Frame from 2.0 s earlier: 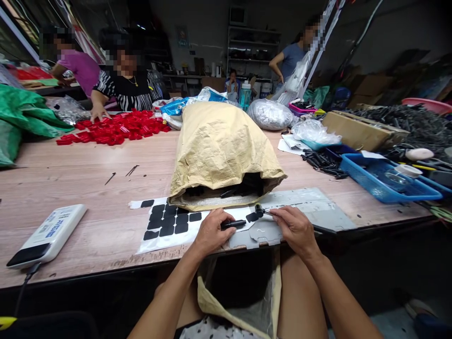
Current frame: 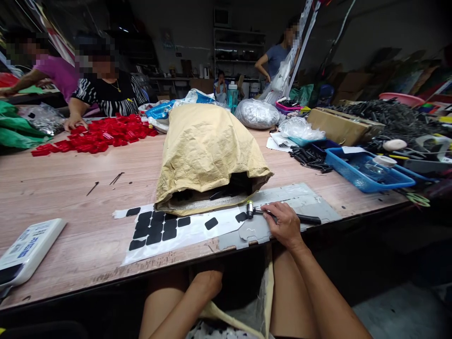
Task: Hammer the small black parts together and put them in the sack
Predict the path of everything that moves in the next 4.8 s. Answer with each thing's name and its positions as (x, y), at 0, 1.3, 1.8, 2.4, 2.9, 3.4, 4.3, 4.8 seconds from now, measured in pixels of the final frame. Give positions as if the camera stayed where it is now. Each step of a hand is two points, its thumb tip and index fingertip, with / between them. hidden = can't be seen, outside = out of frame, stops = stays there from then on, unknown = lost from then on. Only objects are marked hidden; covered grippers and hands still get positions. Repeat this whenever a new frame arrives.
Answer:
small hammer with black handle: (273, 214) (273, 213) (273, 213) (255, 230) (259, 225) (268, 217) stops
left hand: (219, 281)/(229, 269) (227, 225)/(225, 218) (230, 230)/(228, 224) (229, 231)/(228, 226) (228, 229)/(228, 224) (226, 232)/(227, 225) (228, 230)/(228, 224) (236, 295)/(239, 287)
right hand: (267, 213)/(262, 209) (266, 213)/(262, 209) (267, 212)/(262, 209) (251, 229)/(238, 219) (257, 225)/(243, 216) (264, 216)/(257, 211) stops

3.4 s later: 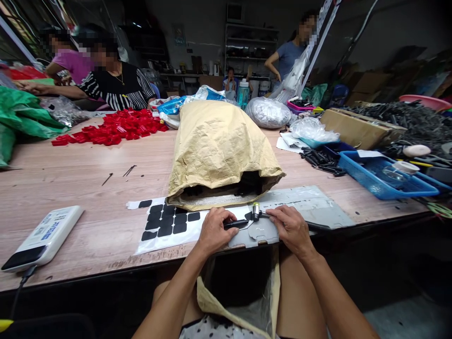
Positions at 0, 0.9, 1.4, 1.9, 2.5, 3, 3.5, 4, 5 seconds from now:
small hammer with black handle: (278, 218) (279, 216) (279, 218) (279, 217) (279, 218) (278, 217) (279, 218) (278, 217) (265, 224)
slim black plastic part: hidden hidden hidden hidden hidden hidden hidden (230, 211) (230, 222)
left hand: (235, 229)/(236, 223) (238, 227)/(237, 222) (243, 292)/(245, 285) (224, 285)/(231, 280) (249, 208)/(249, 205) (243, 181)/(240, 182) (243, 180)/(239, 182) (232, 212)/(230, 211) (234, 226)/(234, 221)
right hand: (274, 216)/(266, 211) (273, 217)/(267, 211) (273, 217)/(268, 212) (273, 217)/(268, 211) (273, 217)/(268, 211) (273, 216)/(268, 211) (273, 217)/(268, 211) (273, 217)/(268, 211) (259, 224)/(248, 213)

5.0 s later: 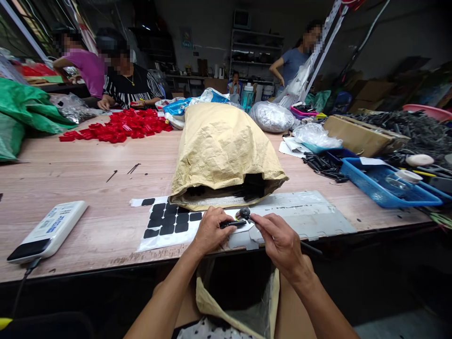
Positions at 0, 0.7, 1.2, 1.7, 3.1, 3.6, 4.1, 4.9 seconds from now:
small hammer with black handle: (267, 226) (273, 227) (282, 222) stops
right hand: (261, 226)/(251, 215) (267, 225)/(259, 215) (276, 219)/(272, 214) stops

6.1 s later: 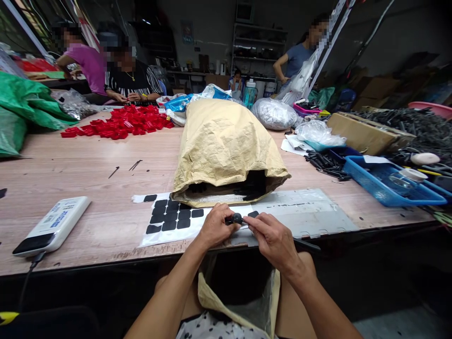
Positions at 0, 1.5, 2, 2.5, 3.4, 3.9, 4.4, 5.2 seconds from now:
small hammer with black handle: (261, 229) (289, 215) (290, 215) (289, 214) (290, 215) (290, 215) (274, 222) (275, 220)
slim black plastic part: (229, 220) (244, 227) hidden hidden hidden hidden hidden hidden
slim black plastic part: hidden hidden hidden hidden (242, 192) (234, 217) stops
left hand: (239, 224)/(237, 225) (243, 235)/(245, 230) (229, 277)/(237, 273) unknown
right hand: (256, 225)/(245, 216) (281, 212)/(279, 208) (281, 212)/(279, 208) (281, 212)/(280, 209) (281, 212)/(279, 209) (282, 212)/(279, 208) (265, 219)/(257, 210) (265, 218)/(255, 206)

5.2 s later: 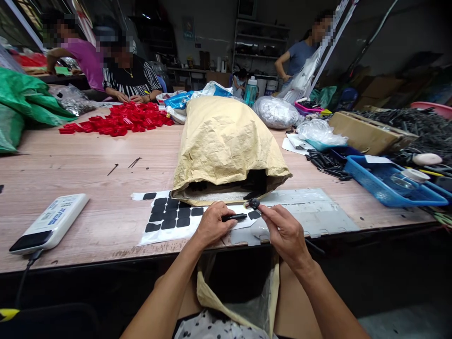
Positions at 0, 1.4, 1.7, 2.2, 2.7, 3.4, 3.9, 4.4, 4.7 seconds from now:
small hammer with black handle: (275, 219) (284, 218) (283, 217) (283, 218) (283, 217) (283, 217) (283, 217) (284, 216) (277, 223)
slim black plastic part: (232, 217) (233, 219) (242, 237) hidden hidden hidden hidden hidden hidden
left hand: (235, 220)/(238, 217) (232, 223)/(235, 218) (239, 246)/(246, 240) (224, 276)/(230, 268) (220, 283)/(226, 279) (252, 196)/(250, 192) (235, 221)/(235, 218) (233, 225)/(234, 220) (233, 226)/(233, 220)
right hand: (265, 218)/(255, 206) (275, 215)/(272, 210) (275, 214)/(272, 210) (275, 215)/(272, 209) (275, 215)/(272, 209) (275, 215)/(272, 210) (275, 215)/(272, 210) (277, 214)/(271, 207) (269, 220)/(261, 209)

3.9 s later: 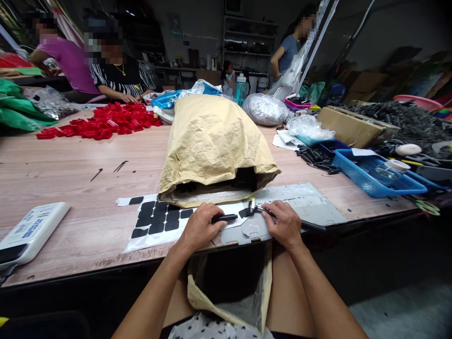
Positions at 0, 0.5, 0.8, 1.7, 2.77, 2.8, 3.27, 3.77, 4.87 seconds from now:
small hammer with black handle: (273, 214) (274, 214) (265, 221) (261, 225) (270, 214) stops
slim black plastic part: (224, 218) (223, 220) (221, 221) (223, 221) (221, 220) (221, 220) (255, 290) hidden hidden
left hand: (225, 221)/(225, 218) (224, 225)/(224, 220) (223, 227)/(223, 221) (223, 226)/(223, 221) (220, 225)/(221, 220) (220, 225)/(221, 220) (248, 291)/(253, 284) unknown
right hand: (266, 212)/(263, 208) (267, 211)/(261, 205) (258, 219)/(249, 207) (253, 222)/(243, 213) (261, 212)/(258, 206) stops

